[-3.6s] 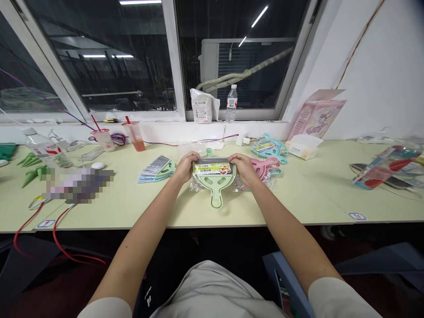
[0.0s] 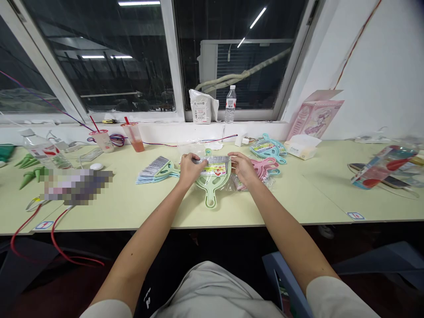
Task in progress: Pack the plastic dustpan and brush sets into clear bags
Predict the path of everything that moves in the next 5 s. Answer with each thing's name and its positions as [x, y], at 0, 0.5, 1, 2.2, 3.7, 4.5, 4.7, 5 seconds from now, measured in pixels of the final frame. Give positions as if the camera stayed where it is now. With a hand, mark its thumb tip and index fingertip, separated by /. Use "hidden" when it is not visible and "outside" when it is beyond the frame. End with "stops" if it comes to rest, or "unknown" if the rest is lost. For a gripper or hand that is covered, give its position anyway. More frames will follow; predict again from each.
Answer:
bagged green dustpan and brush set: [213, 176] [213, 174] [212, 173] [220, 171] [202, 150] [230, 153] [232, 154] [234, 155]
left hand: [205, 161]/[199, 160] [205, 160]/[198, 159] [205, 159]/[199, 159] [200, 156]/[203, 153] [197, 156]/[191, 153] [207, 175]/[210, 170] [209, 177]/[210, 172] [210, 178]/[211, 175]

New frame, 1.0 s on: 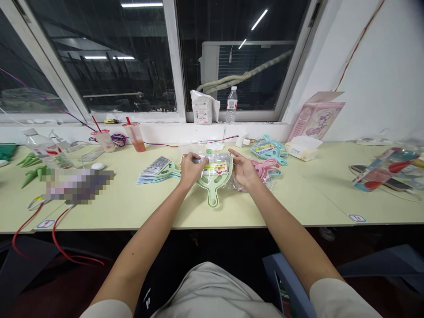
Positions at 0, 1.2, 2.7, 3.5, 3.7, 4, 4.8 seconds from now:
bagged green dustpan and brush set: [214, 173] [222, 172] [204, 150] [231, 154] [233, 154] stops
green plastic dustpan: hidden hidden [212, 168] [212, 168] [212, 168] [214, 167] [211, 156]
green brush with gray bristles: [163, 167] [163, 167] [163, 167] [163, 167] [163, 167] [163, 167] [189, 170]
left hand: [206, 160]/[199, 159] [201, 156]/[203, 153] [198, 156]/[192, 154] [208, 175]/[211, 170] [210, 177]/[211, 173] [211, 178]/[212, 175] [185, 159]/[187, 153]

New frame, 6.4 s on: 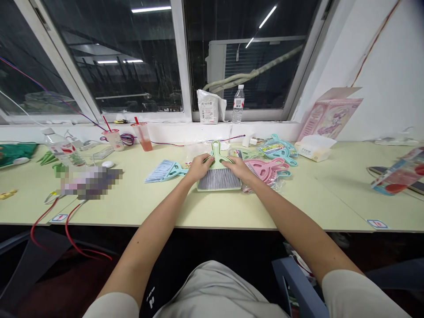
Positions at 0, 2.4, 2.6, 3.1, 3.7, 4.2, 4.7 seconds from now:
green plastic dustpan: [219, 173] hidden hidden [222, 163] stops
green brush with gray bristles: [218, 174] hidden hidden [223, 162] [225, 162] stops
yellow and white label card: hidden [193, 164] [193, 153] [215, 167] [219, 173] [222, 169] [220, 163]
left hand: [214, 157]/[213, 164] [185, 158]/[187, 158] [179, 148]/[181, 147] [204, 155]/[205, 156] [212, 162]/[214, 162] [217, 166]/[220, 162] [195, 155]/[194, 151]

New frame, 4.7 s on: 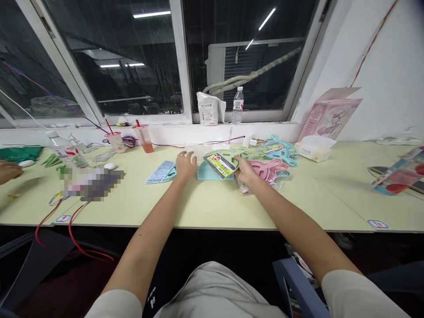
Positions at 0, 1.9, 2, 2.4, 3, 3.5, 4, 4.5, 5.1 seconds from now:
green plastic dustpan: [224, 162] [222, 163] [222, 163] [229, 154] [218, 157] [204, 157] [202, 156] [194, 155] [196, 157]
green brush with gray bristles: [225, 161] [224, 161] [224, 161] [231, 154] [220, 158] [206, 158] [205, 157] [197, 154] [198, 157]
yellow and white label card: [220, 164] [219, 167] [219, 167] [226, 156] [212, 159] [196, 158] [196, 159] [187, 157] [188, 159]
clear plastic bag: [195, 154] [194, 160] [194, 160] [201, 155] [216, 167] [224, 165] [226, 164] [235, 146] [237, 149]
left hand: [195, 157]/[194, 152] [190, 164]/[190, 158] [191, 163]/[191, 160] [199, 157]/[195, 153] [210, 153]/[208, 157] [199, 155]/[195, 152] [200, 156]/[196, 153] [189, 154]/[184, 150] [192, 156]/[188, 150]
right hand: [233, 157]/[233, 155] [232, 157]/[231, 156] [232, 156]/[231, 156] [240, 150]/[240, 150] [226, 157]/[229, 154] [235, 160]/[235, 159] [235, 161]/[235, 163] [254, 145]/[255, 148] [252, 144]/[255, 148]

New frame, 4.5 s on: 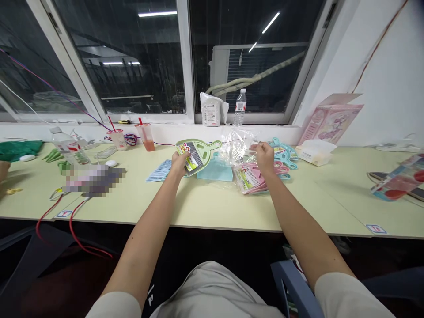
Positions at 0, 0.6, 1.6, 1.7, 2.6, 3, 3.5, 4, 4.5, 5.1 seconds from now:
green plastic dustpan: [195, 155] [198, 157] [203, 160] [201, 161] [203, 161] [198, 160] [198, 160] [196, 161] [199, 159] [206, 162]
green brush with gray bristles: [198, 155] [200, 157] [204, 160] [203, 161] [205, 161] [200, 160] [200, 160] [199, 161] [202, 159] [208, 162]
yellow and white label card: [189, 157] [190, 159] [194, 162] [193, 163] [195, 162] [190, 160] [191, 161] [190, 162] [192, 160] [198, 163]
clear plastic bag: [237, 148] [239, 150] [240, 154] [239, 154] [234, 163] [234, 155] [234, 155] [237, 153] [235, 149] [232, 162]
left hand: [191, 154]/[186, 149] [194, 156]/[189, 150] [197, 158]/[193, 153] [198, 159]/[194, 154] [199, 159]/[196, 154] [193, 158]/[189, 154] [195, 158]/[190, 154] [193, 159]/[189, 154] [196, 158]/[192, 153] [203, 158]/[196, 153]
right hand: [256, 147]/[256, 150] [254, 146]/[256, 150] [249, 149]/[252, 152] [249, 150]/[252, 152] [246, 151]/[248, 152] [252, 149]/[255, 149] [245, 150]/[250, 150] [249, 150]/[256, 149] [246, 156]/[252, 147] [235, 160]/[236, 154]

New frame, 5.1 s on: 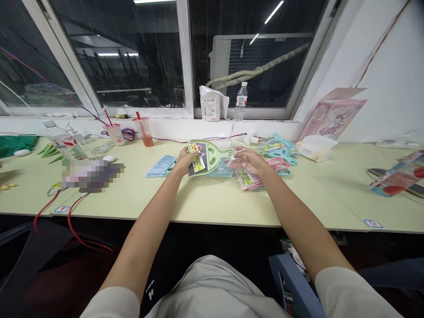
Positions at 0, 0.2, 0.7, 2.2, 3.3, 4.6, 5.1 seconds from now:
green plastic dustpan: [205, 157] [208, 157] [209, 157] [209, 160] [202, 154] [213, 162] [215, 157]
green brush with gray bristles: [207, 157] [211, 157] [211, 158] [211, 160] [204, 155] [215, 162] [217, 157]
clear plastic bag: [233, 158] [232, 161] [232, 160] [229, 162] [227, 161] stops
left hand: [202, 154]/[196, 148] [203, 153]/[189, 145] [206, 152]/[191, 146] [202, 153]/[191, 148] [195, 147]/[190, 147] [211, 153]/[205, 155] [205, 156]/[206, 149]
right hand: [235, 155]/[237, 149] [234, 157]/[236, 151] [237, 151]/[237, 151] [233, 159]/[235, 155] [239, 160]/[239, 151] [232, 154]/[228, 153] [234, 150]/[229, 152]

